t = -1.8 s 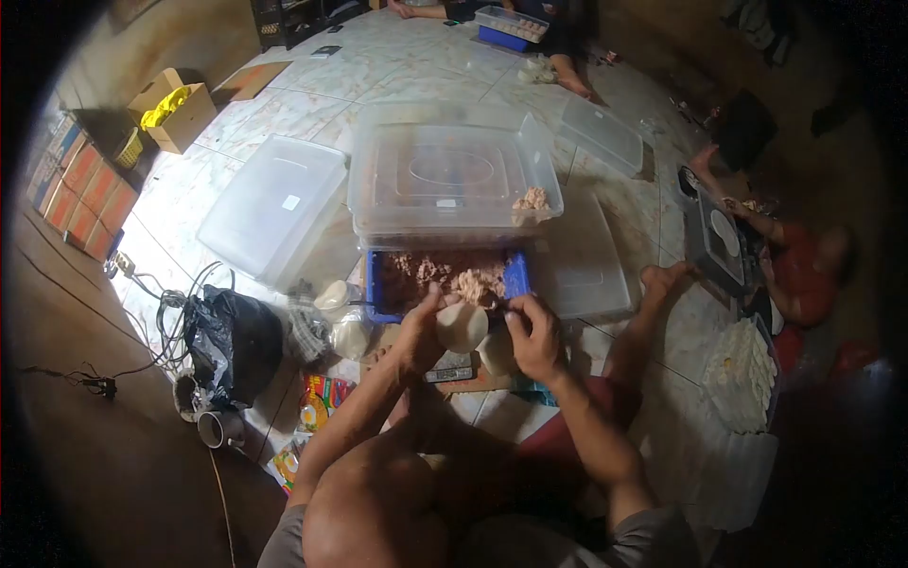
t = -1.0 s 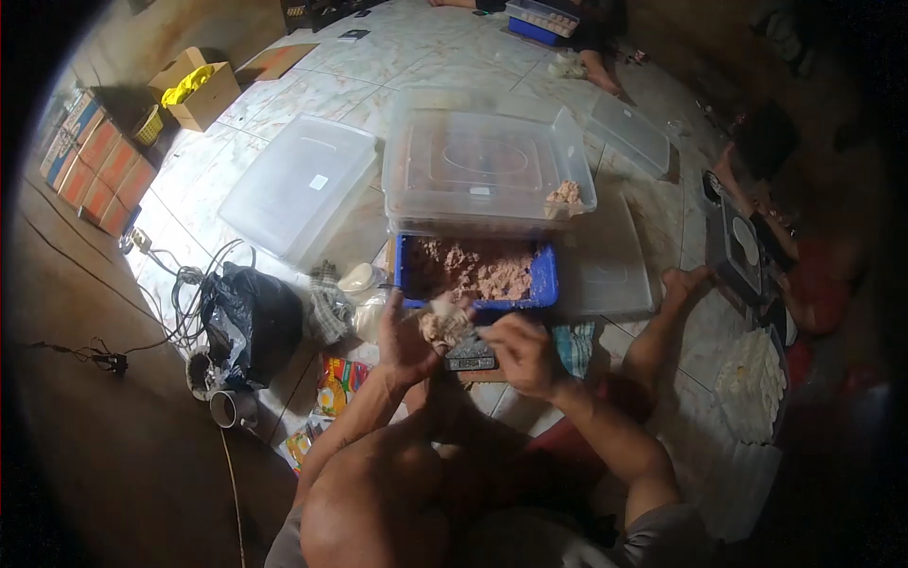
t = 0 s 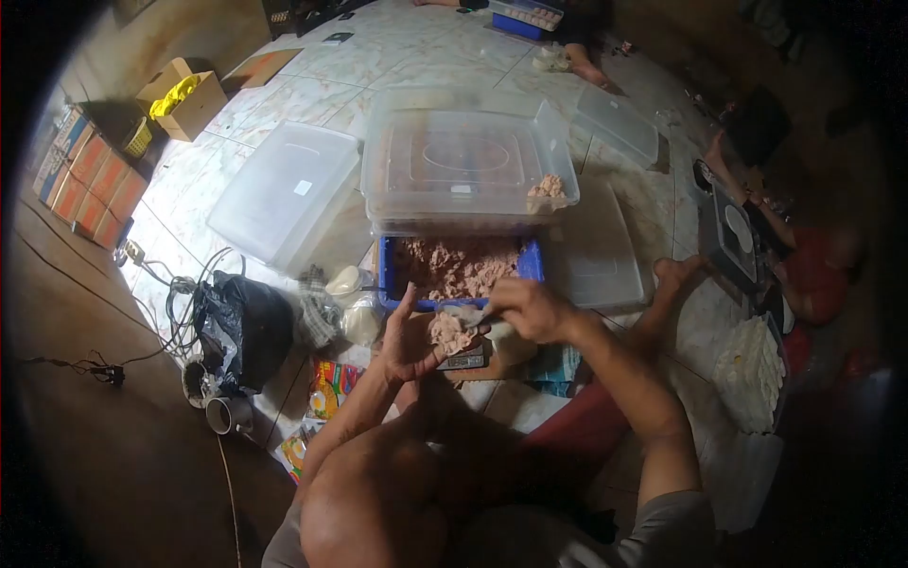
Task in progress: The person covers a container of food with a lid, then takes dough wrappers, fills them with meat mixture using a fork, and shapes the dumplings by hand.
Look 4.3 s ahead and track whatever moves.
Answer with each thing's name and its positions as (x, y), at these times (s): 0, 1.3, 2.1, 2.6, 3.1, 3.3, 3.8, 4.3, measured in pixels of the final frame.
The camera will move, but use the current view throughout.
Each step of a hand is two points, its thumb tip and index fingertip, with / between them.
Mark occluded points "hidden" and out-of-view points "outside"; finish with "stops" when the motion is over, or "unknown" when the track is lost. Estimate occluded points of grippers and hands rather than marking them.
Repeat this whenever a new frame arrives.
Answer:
metal fork: (477, 319) hidden (499, 352) (505, 346) (499, 357) (505, 354) (496, 353) (509, 336)
dumpling wrapper with meat filling: (450, 332) (481, 355) (474, 317) (468, 314) (470, 320) (474, 310) (481, 324) (460, 329)
left hand: (409, 281)/(471, 308) (490, 371)/(501, 342) (502, 329)/(483, 304) (495, 329)/(480, 293) (501, 354)/(487, 305) (499, 342)/(487, 303) (511, 362)/(497, 322) (470, 330)/(469, 307)
right hand: (504, 310)/(491, 306) (489, 344)/(490, 320) (509, 362)/(498, 358) (514, 369)/(501, 369) (499, 371)/(487, 369) (512, 360)/(506, 359) (505, 375)/(496, 371) (532, 348)/(528, 336)

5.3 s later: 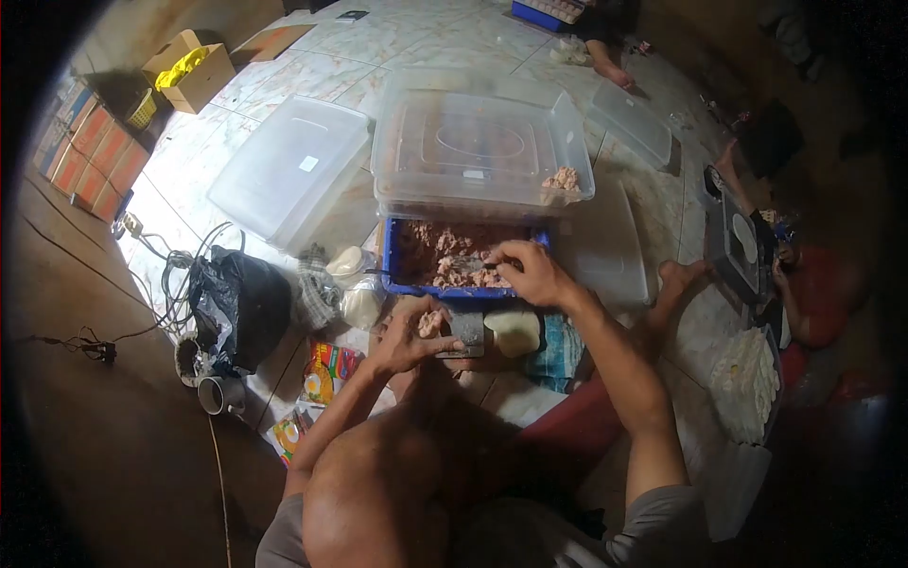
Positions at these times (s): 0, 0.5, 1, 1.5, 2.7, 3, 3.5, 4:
metal fork: (480, 264) (497, 321) (497, 319) (505, 323) (505, 328) (507, 324) (551, 313) (616, 322)
dumpling wrapper with meat filling: (430, 324) (456, 306) (467, 298) (475, 303) (472, 305) (476, 297) (506, 290) hidden
left hand: (455, 346)/(445, 319) (479, 327)/(468, 302) (481, 312)/(473, 287) (485, 318)/(480, 295) (488, 326)/(485, 296) (493, 321)/(488, 294) (520, 311)/(521, 254) (550, 158)/(532, 152)
right hand: (503, 267)/(494, 260) (522, 331)/(516, 324) (523, 335)/(517, 324) (524, 335)/(520, 327) (528, 344)/(524, 334) (524, 342)/(520, 333) (563, 328)/(562, 316) (627, 350)/(625, 342)

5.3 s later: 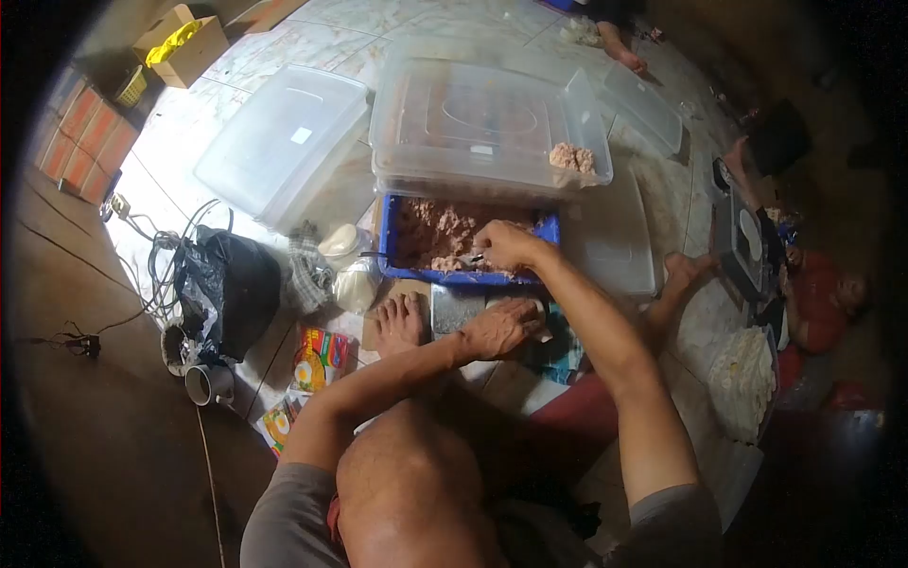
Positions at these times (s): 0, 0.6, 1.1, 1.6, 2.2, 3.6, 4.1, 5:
metal fork: (477, 257) (525, 230) (522, 271) (511, 291) (515, 301) (542, 303) (542, 314) (537, 330)
dumpling wrapper with meat filling: (528, 321) (514, 285) (520, 250) (498, 270) (508, 277) (509, 268) (505, 284) (536, 299)
left hand: (527, 339)/(541, 321) (480, 253)/(506, 264) (430, 208)/(498, 213) (442, 224)/(502, 238) (442, 234)/(494, 247) (519, 295)/(515, 259) (513, 321)/(510, 277) (540, 323)/(530, 268)
right hand: (493, 253)/(484, 252) (540, 246)/(535, 232) (537, 288)/(535, 272) (536, 316)/(525, 303) (528, 324)/(530, 312) (552, 321)/(540, 313) (544, 338)/(536, 345) (543, 354)/(535, 354)

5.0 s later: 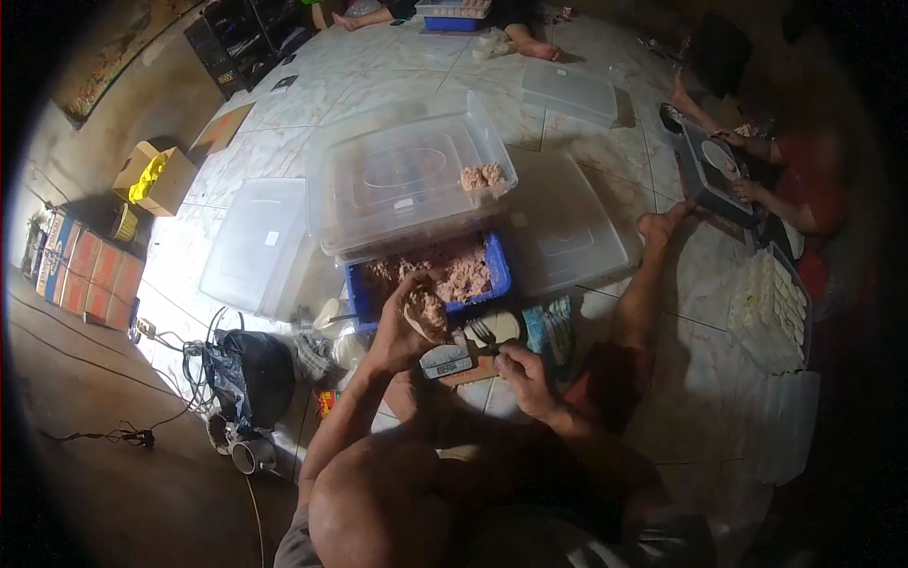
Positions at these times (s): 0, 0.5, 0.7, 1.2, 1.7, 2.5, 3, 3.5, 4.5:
metal fork: (488, 339) (491, 338) (485, 336) (467, 329) (474, 325) (475, 317) (485, 315) (482, 310) (474, 319)
dumpling wrapper with meat filling: (426, 314) (414, 308) (441, 311) (439, 304) (428, 321) (428, 304) (421, 304) (420, 305) (449, 297)
left hand: (463, 332)/(441, 289) (459, 332)/(434, 283) (483, 341)/(461, 306) (448, 318)/(441, 293) (447, 337)/(437, 311) (448, 320)/(436, 292) (451, 328)/(440, 300) (441, 314)/(432, 294) (460, 320)/(457, 281)
right hand: (499, 358)/(494, 361) (503, 355)/(495, 355) (473, 355)/(471, 352) (490, 342)/(483, 329) (492, 337)/(490, 329) (490, 325)/(483, 319) (505, 337)/(503, 331) (498, 325)/(495, 322) (494, 335)/(495, 329)

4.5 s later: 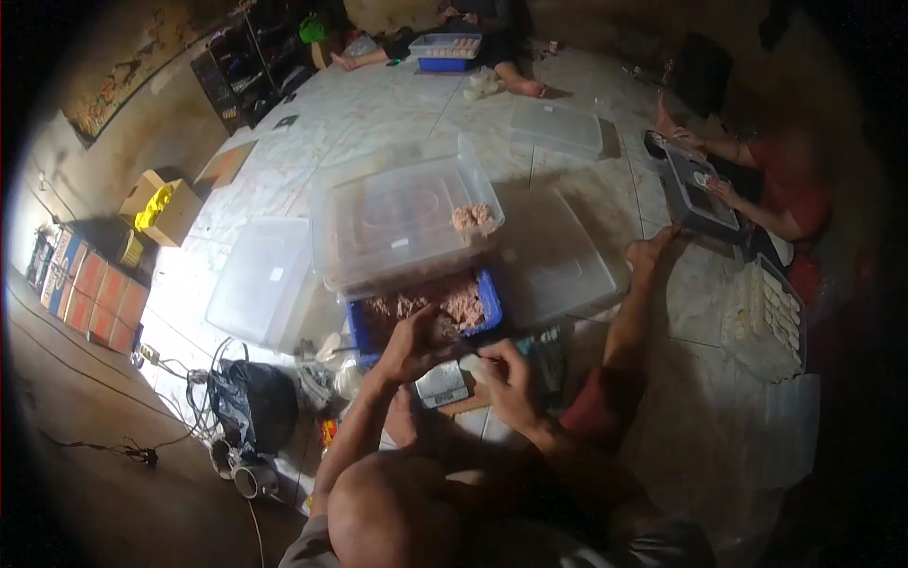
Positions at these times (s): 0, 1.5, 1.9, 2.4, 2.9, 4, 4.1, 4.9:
metal fork: (465, 346) (485, 300) (472, 301) (458, 303) (464, 321) (461, 318) (459, 321) (455, 307)
dumpling wrapper with meat filling: (443, 328) (475, 201) stops
dumpling wrapper with meat filling: hidden (489, 361) (489, 361) (473, 371) (432, 306) (437, 323) (437, 324) (425, 343)
left hand: (453, 349)/(450, 313) (466, 331)/(463, 330) (464, 382)/(472, 364) (480, 374)/(472, 366) (379, 297)/(429, 289) (391, 300)/(442, 310) (406, 306)/(443, 314) (377, 292)/(431, 307)
right hand: (484, 361)/(485, 356) (510, 295)/(508, 292) (470, 299)/(478, 301) (469, 302)/(469, 299) (476, 332)/(475, 326) (478, 326)/(474, 320) (474, 327)/(471, 323) (477, 315)/(477, 310)

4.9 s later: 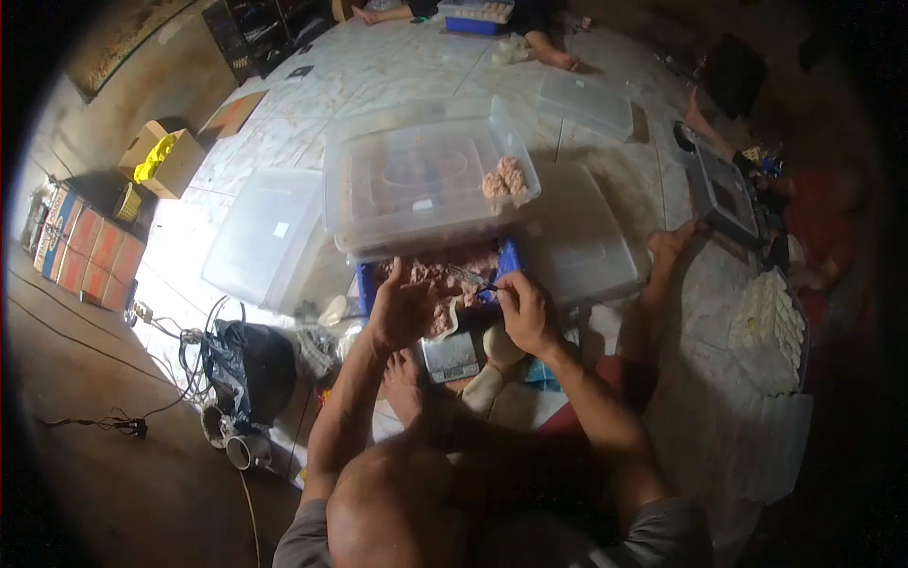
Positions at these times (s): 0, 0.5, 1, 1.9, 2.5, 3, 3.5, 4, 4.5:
metal fork: (481, 281) (477, 303) (489, 274) (494, 269) (480, 325) (470, 335) (480, 331) (483, 339) (485, 345)
dumpling wrapper with meat filling: (443, 317) (449, 328) (446, 321) (452, 321) (430, 307) (446, 331) (449, 324) (468, 352) (448, 317)
left hand: (395, 257)/(454, 278) (403, 254)/(466, 293) (400, 254)/(464, 278) (404, 256)/(477, 272) (375, 283)/(434, 275) (411, 293)/(469, 314) (413, 289)/(473, 298) (471, 368)/(485, 333) (478, 336)/(468, 312)
right hand: (505, 293)/(505, 286) (502, 312)/(499, 306) (512, 288)/(511, 282) (510, 289)/(510, 283) (501, 340)/(498, 335) (503, 346)/(495, 336) (500, 350)/(499, 342) (477, 354)/(473, 332) (496, 355)/(489, 347)

